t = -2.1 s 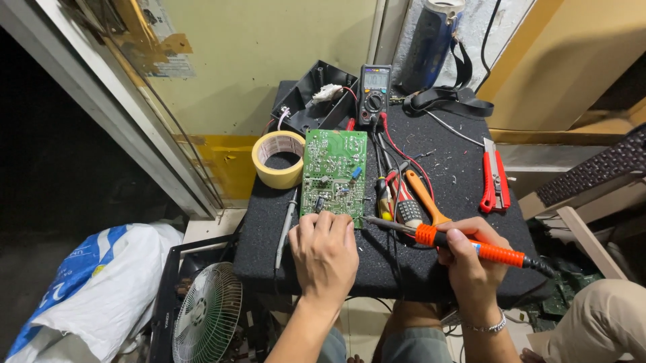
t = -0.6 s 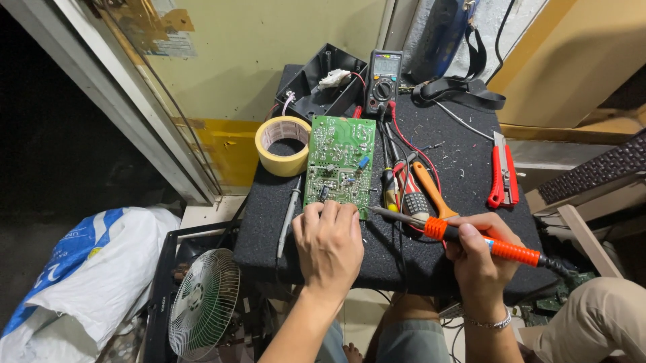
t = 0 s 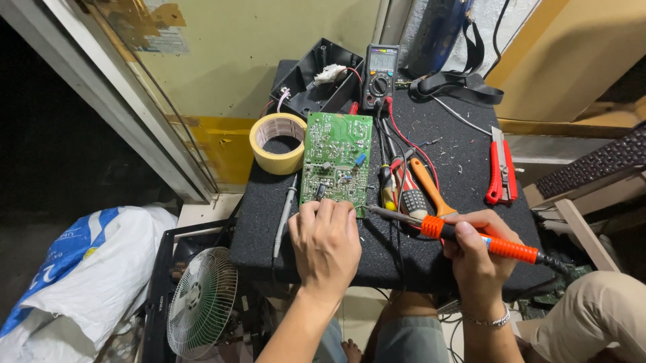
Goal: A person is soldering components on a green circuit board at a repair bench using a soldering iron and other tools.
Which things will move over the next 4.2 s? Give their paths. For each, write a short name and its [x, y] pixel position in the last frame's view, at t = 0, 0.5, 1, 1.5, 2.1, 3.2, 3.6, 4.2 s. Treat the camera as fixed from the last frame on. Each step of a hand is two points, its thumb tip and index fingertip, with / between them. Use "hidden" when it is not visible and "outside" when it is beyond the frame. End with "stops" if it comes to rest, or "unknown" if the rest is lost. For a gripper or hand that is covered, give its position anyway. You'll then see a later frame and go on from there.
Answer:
orange soldering iron: [460, 234] [460, 235] [463, 234] [461, 233] [461, 233] [461, 232] [462, 232] [481, 231]
right hand: [462, 223]/[450, 225] [463, 225]/[451, 225] [467, 223]/[454, 224] [464, 222]/[452, 224] [465, 223]/[451, 223] [466, 222]/[452, 223] [467, 222]/[454, 223] [486, 221]/[473, 218]

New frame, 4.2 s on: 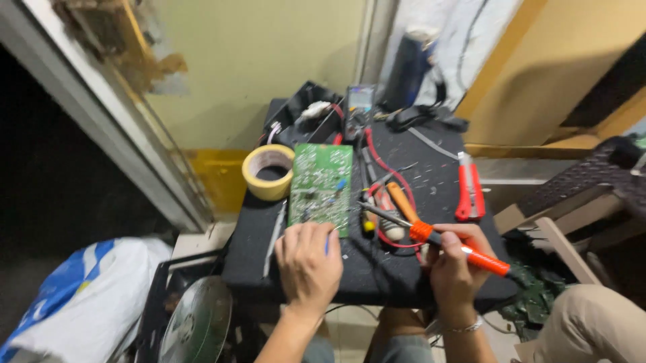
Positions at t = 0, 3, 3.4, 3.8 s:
orange soldering iron: [444, 243] [437, 224] hidden hidden
blue solder wire spool: [327, 246] hidden [356, 262] [388, 284]
right hand: [447, 233]/[438, 232] [449, 228]/[450, 225] [499, 269]/[494, 264] [536, 315]/[525, 306]

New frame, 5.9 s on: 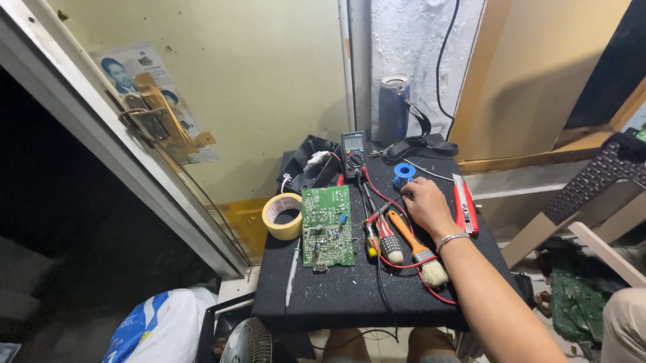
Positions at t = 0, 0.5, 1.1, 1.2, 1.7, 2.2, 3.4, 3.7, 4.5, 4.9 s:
right hand: [405, 196]/[403, 192] [405, 190]/[403, 188] [402, 215]/[391, 212] [378, 188]/[383, 193] [380, 179]/[387, 178] [369, 175]/[367, 181] [397, 184]/[397, 179] [400, 182]/[397, 175] [409, 186]/[406, 176] [413, 177]/[409, 180]

